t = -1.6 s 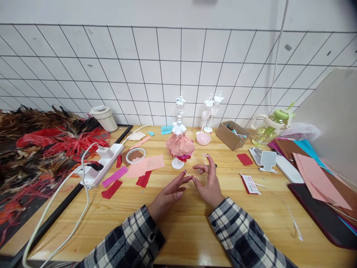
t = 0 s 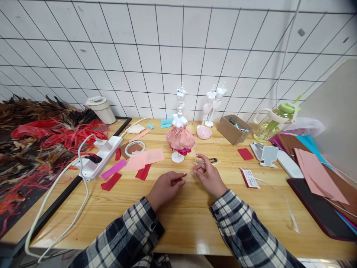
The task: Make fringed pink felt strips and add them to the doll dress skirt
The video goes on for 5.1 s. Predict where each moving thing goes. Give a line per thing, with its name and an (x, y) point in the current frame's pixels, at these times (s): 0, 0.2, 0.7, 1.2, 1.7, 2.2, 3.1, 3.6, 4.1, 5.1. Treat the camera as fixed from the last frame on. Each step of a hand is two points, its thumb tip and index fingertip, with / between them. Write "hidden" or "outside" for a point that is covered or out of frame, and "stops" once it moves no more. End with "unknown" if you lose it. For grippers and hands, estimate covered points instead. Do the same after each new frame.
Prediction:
black thread snips: (211, 161) (211, 161) (211, 161) (211, 161) (211, 161) (211, 161) (211, 161) (202, 165) (206, 168) (206, 168)
thin white tape strip: (191, 173) (186, 177) (186, 176) (184, 175) (184, 170) (190, 163) (231, 160) hidden hidden (262, 177)
left hand: (185, 182)/(186, 176) (179, 176)/(176, 183) (183, 180)/(187, 179) (181, 181)/(184, 183) (183, 179)/(186, 182) (182, 180)/(184, 181) (178, 179)/(177, 181) (178, 180)/(179, 183) (184, 185)/(183, 184) (190, 196)/(189, 194)
right hand: (196, 171)/(196, 157) (194, 173)/(194, 158) (189, 176)/(190, 159) (186, 179)/(185, 162) (186, 179)/(184, 163) (192, 172)/(195, 159) (213, 159)/(233, 145) (200, 170)/(225, 153) (215, 161)/(214, 150) (257, 182)/(256, 177)

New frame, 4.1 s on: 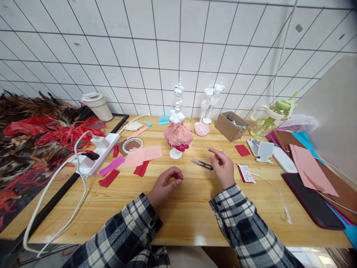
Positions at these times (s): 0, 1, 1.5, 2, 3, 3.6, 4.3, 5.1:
left hand: (181, 180)/(181, 180) (187, 191)/(186, 189) (181, 182)/(182, 182) (182, 186)/(178, 188) (180, 186)/(176, 188) (181, 182)/(178, 186) (178, 179)/(175, 183) (182, 174)/(179, 176)
right hand: (212, 156)/(211, 146) (253, 177)/(252, 172) (250, 175)/(255, 171) (257, 216)/(250, 200) (185, 181)/(181, 183) (185, 181)/(186, 181) (181, 180)/(180, 177) (207, 161)/(206, 163)

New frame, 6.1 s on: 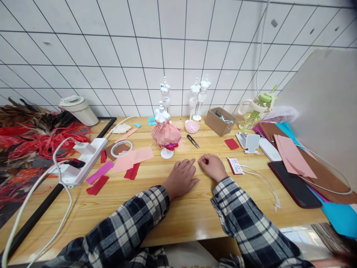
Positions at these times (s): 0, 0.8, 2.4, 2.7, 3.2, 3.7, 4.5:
thin white tape strip: (277, 200) (277, 200) (262, 185) (244, 205) (225, 199) (223, 197) (218, 195)
left hand: (198, 180)/(195, 172) (197, 181)/(194, 175) (189, 182)/(189, 183) (201, 188)/(199, 188) (226, 200)/(219, 188) (229, 209)/(226, 199) (216, 193)/(216, 193)
right hand: (200, 161)/(201, 164) (209, 164)/(204, 158) (263, 188)/(261, 177) (251, 197)/(240, 182) (229, 200)/(222, 183) (229, 202)/(225, 179) (231, 190)/(228, 188)

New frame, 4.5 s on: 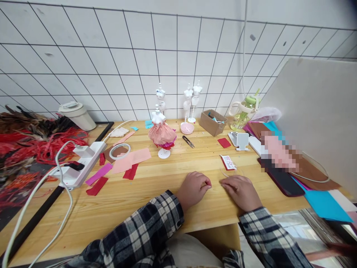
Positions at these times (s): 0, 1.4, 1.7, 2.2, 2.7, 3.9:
small red and white packet: (228, 162) (228, 162) (228, 162) (230, 163) (236, 170) (236, 170)
thin white tape strip: (211, 188) (216, 173) (204, 171) (180, 175) (178, 176) (180, 157)
left hand: (210, 187)/(210, 188) (216, 173)/(217, 175) (204, 173)/(206, 166) (179, 180)/(186, 172) (176, 179)/(185, 171) (165, 167)/(165, 170)
right hand: (224, 184)/(221, 183) (227, 183)/(223, 184) (232, 183)/(226, 184) (236, 185)/(236, 191) (261, 166)/(255, 164) (185, 156)/(183, 157)

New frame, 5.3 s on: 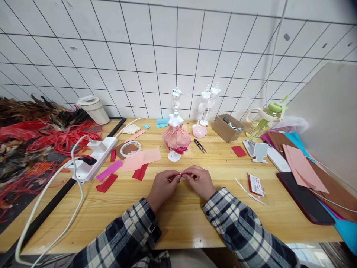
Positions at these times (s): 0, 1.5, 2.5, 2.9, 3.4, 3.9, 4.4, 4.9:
thin white tape strip: (181, 175) (180, 176) (192, 169) (202, 160) stops
left hand: (181, 176)/(183, 177) (179, 176)/(181, 177) (179, 180)/(180, 183) (175, 176)/(174, 179) (174, 175)/(172, 177) (172, 172)/(170, 174) (179, 174)/(178, 176) (183, 178)/(185, 179)
right hand: (184, 175)/(182, 175) (183, 177)/(179, 177) (196, 167)/(197, 168) (205, 161)/(205, 152) (186, 175)/(185, 169) (195, 170)/(191, 167) (190, 172)/(187, 173) (188, 176)/(187, 177)

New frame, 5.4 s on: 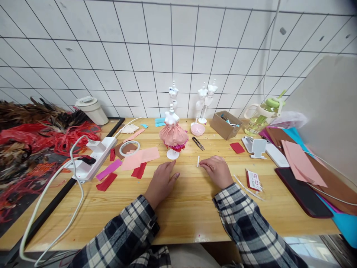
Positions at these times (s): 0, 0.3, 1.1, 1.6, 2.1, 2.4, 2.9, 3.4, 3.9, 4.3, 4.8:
thin white tape strip: (255, 195) (255, 195) (255, 195) (255, 195) (255, 195) (255, 195) (255, 195) (252, 192) (250, 190) (233, 183) (210, 173)
left hand: (180, 175)/(179, 165) (193, 190)/(192, 184) (200, 188)/(198, 182) (200, 188)/(198, 181) (202, 190)/(200, 180) (202, 191)/(199, 181) (199, 187)/(196, 181) (229, 197)/(226, 186) (248, 199)/(243, 193) (244, 191)/(244, 193) (207, 177)/(206, 166)
right hand: (200, 165)/(199, 166) (203, 168)/(202, 168) (216, 159)/(214, 160) (210, 166)/(208, 167) (210, 167)/(209, 167) (218, 165)/(215, 165) (259, 187)/(256, 183) (250, 194)/(249, 191) (251, 195)/(249, 195) (251, 195)/(248, 196) (258, 197)/(254, 184)

